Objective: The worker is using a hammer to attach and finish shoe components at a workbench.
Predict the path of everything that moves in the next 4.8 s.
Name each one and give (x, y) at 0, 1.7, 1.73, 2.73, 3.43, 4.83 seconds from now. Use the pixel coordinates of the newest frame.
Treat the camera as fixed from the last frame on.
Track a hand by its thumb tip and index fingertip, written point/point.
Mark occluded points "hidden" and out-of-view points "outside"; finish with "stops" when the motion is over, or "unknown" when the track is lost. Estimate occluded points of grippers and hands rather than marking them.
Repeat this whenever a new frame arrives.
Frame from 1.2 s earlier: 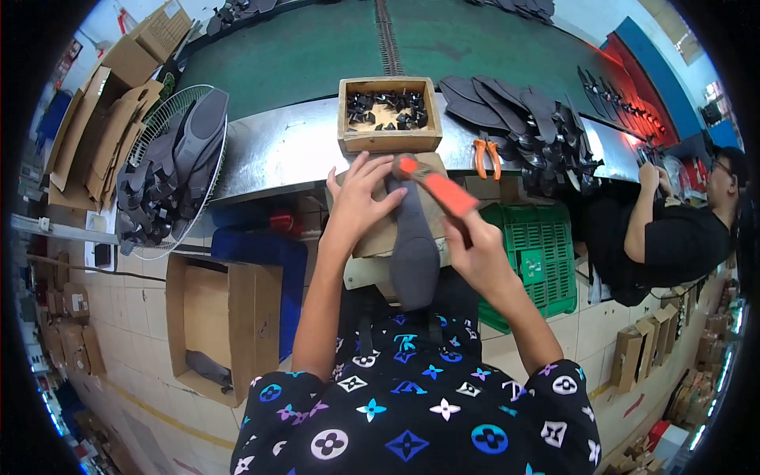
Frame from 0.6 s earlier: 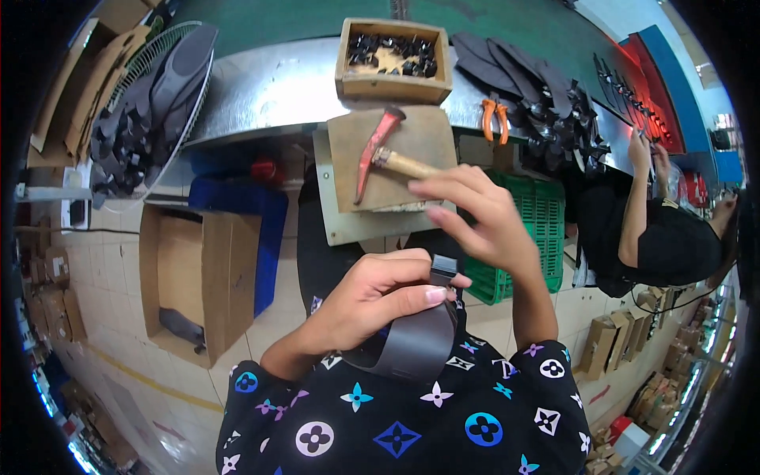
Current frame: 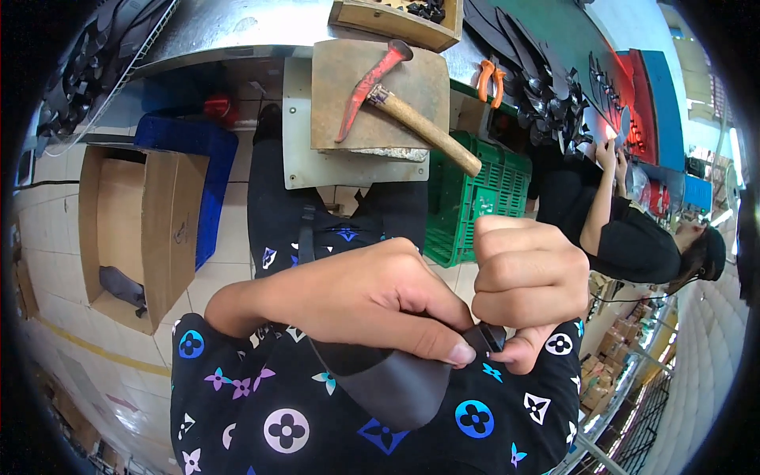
red-headed hammer with wooden handle: (401, 113) (401, 113) (401, 113) (463, 172) (541, 187) (443, 30)
dark gray heeled shoe sole: (404, 374) (235, 36) (189, 25) outside stops
dark gray heeled shoe sole: hidden (586, 90) (584, 87) (379, 135) (400, 134) (369, 147)
small black heel tip: hidden hidden hidden hidden (441, 2) (403, 58)
left hand: (447, 362)/(453, 353) (257, 56)/(260, 26) (189, 14)/outside (358, 89)/(347, 54) (427, 3)/(425, 2) (397, 79)/(392, 60)
right hand: (485, 360)/(471, 310) (552, 106)/(570, 99) (557, 101)/(570, 98) (448, 190)/(451, 204) (512, 174)/(502, 167) (420, 65)/(417, 55)

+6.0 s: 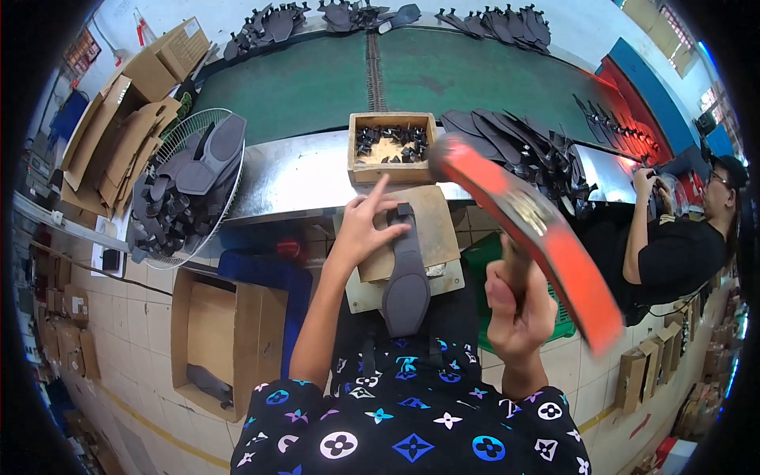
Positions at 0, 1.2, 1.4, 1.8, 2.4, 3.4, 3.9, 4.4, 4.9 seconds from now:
red-headed hammer with wooden handle: (522, 243) (409, 254) stops
dark gray heeled shoe sole: (406, 275) (421, 394) (416, 408) (421, 402) (426, 370) (214, 171) (214, 171) hidden hidden
small black heel tip: (404, 210) (444, 332) (462, 364) (459, 349) (428, 302) hidden hidden hidden hidden
metal anvil block on pale base plate: (406, 283) (406, 283) (406, 283) (406, 283) (406, 283) (391, 280) (400, 292) (410, 281) (445, 262)
left hand: (407, 229)/(392, 182) (434, 354)/(449, 357) (441, 381)/(453, 387) (438, 376)/(449, 378) (427, 325)/(420, 331) (302, 242)/(311, 245) (309, 259)/(320, 255) (302, 298)/(306, 292) (321, 280)/(325, 279)
right hand: (478, 271)/(488, 232) (447, 347)/(428, 317) (465, 376)/(448, 348) (459, 367)/(445, 339) (456, 309)/(412, 290) (463, 242)/(446, 250) (466, 270)/(447, 275) (482, 288)/(478, 284) (499, 294)/(493, 289)

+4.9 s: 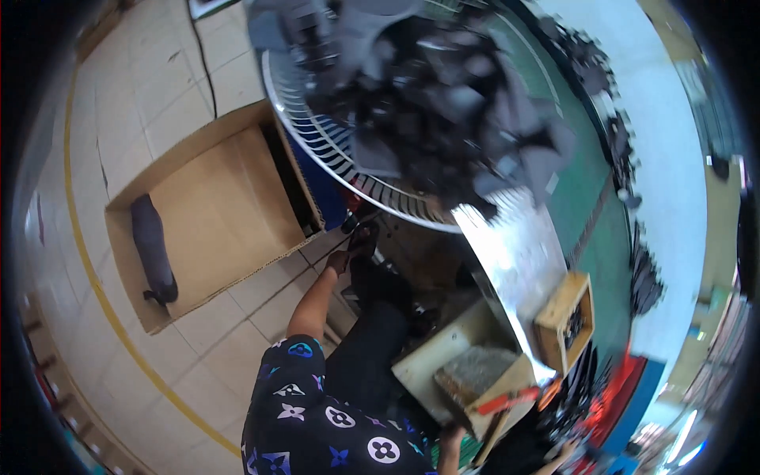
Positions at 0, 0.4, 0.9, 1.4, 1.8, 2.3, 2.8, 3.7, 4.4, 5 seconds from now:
red-headed hammer with wooden handle: (499, 416) (499, 416) (499, 416) (499, 416) (499, 416) (499, 416) (499, 416) (492, 408) (506, 416) outside
dark gray heeled shoe sole: hidden hidden hidden hidden hidden hidden (642, 4) (564, 97) stops
square brown work pad: (505, 401) (505, 401) (505, 401) (505, 401) (505, 401) (505, 401) (505, 401) (497, 392) (496, 387) (488, 384)
metal anvil block on pale base plate: (457, 370) (502, 401) hidden hidden hidden (449, 353) (417, 343) (432, 388) stops
left hand: (353, 252)/(355, 253) (379, 246)/(380, 244) (411, 256)/(411, 250) (438, 268)/(438, 259) (401, 298)/(402, 288) (340, 320)/(347, 316) unknown
right hand: (455, 421)/(455, 413) (510, 380)/(508, 375) (548, 352)/(545, 349) (567, 356)/(565, 356) (546, 381)/(542, 383) (458, 416)/(454, 413) (449, 408)/(448, 400) (465, 432)/(501, 417) (486, 439)/(505, 431) outside

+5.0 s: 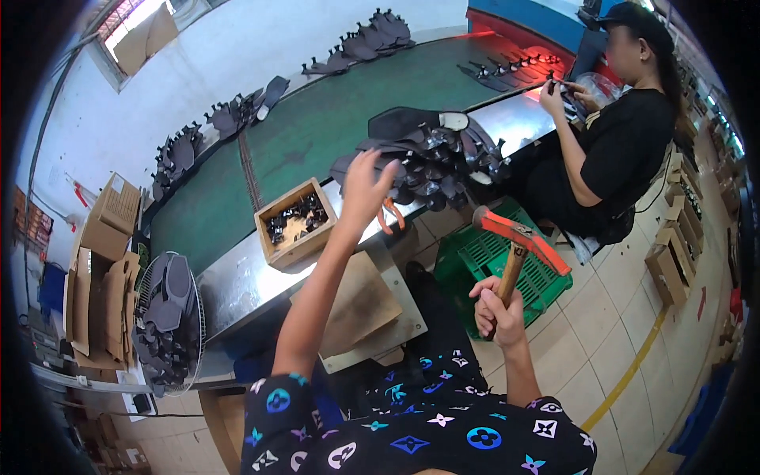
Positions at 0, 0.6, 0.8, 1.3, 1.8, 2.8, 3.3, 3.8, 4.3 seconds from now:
red-headed hammer with wooden handle: (515, 259) (565, 284) (551, 268) (510, 261) (482, 241) (379, 252) (362, 247) (327, 251) (329, 275)
dark gray heeled shoe sole: (362, 172) (349, 198) (333, 317) (352, 326) (352, 326) (352, 326) (352, 326) (368, 322) (377, 326)
small black heel tip: hidden hidden hidden hidden (287, 213) (339, 299) (329, 287) (329, 268) (322, 287)
left hand: (390, 169)/(372, 155) (272, 175)/(269, 164) (297, 257)/(300, 246) (285, 212)/(283, 212) (285, 218)/(284, 215) (330, 310)/(317, 305) (327, 301)/(323, 298) (337, 277)/(327, 268) (335, 284)/(327, 272)
right hand: (481, 292)/(474, 298) (520, 297)/(513, 302) (515, 291)/(501, 291) (489, 269)/(486, 275) (455, 257)/(448, 256) (346, 301)/(342, 287) (340, 290)/(337, 279) (335, 269)/(335, 258) (344, 279)/(332, 268)

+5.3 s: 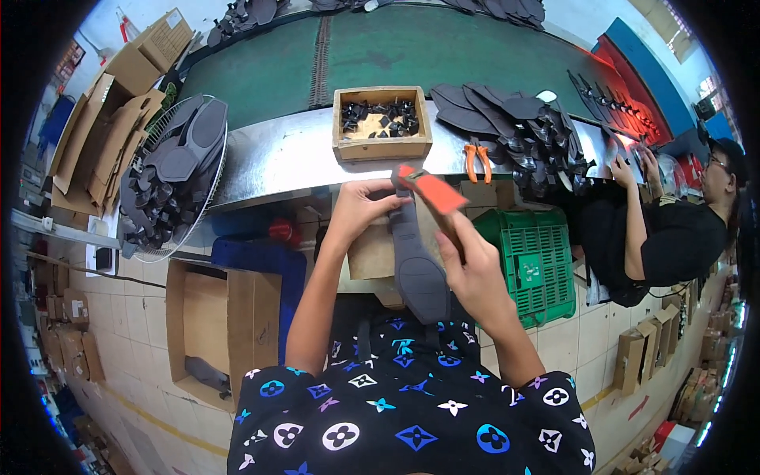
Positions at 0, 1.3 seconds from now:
red-headed hammer with wooden handle: (439, 208) (420, 223)
dark gray heeled shoe sole: (416, 261) (423, 344)
small black heel tip: (401, 190) (431, 277)
left hand: (400, 199)/(404, 186) (430, 300)/(431, 300)

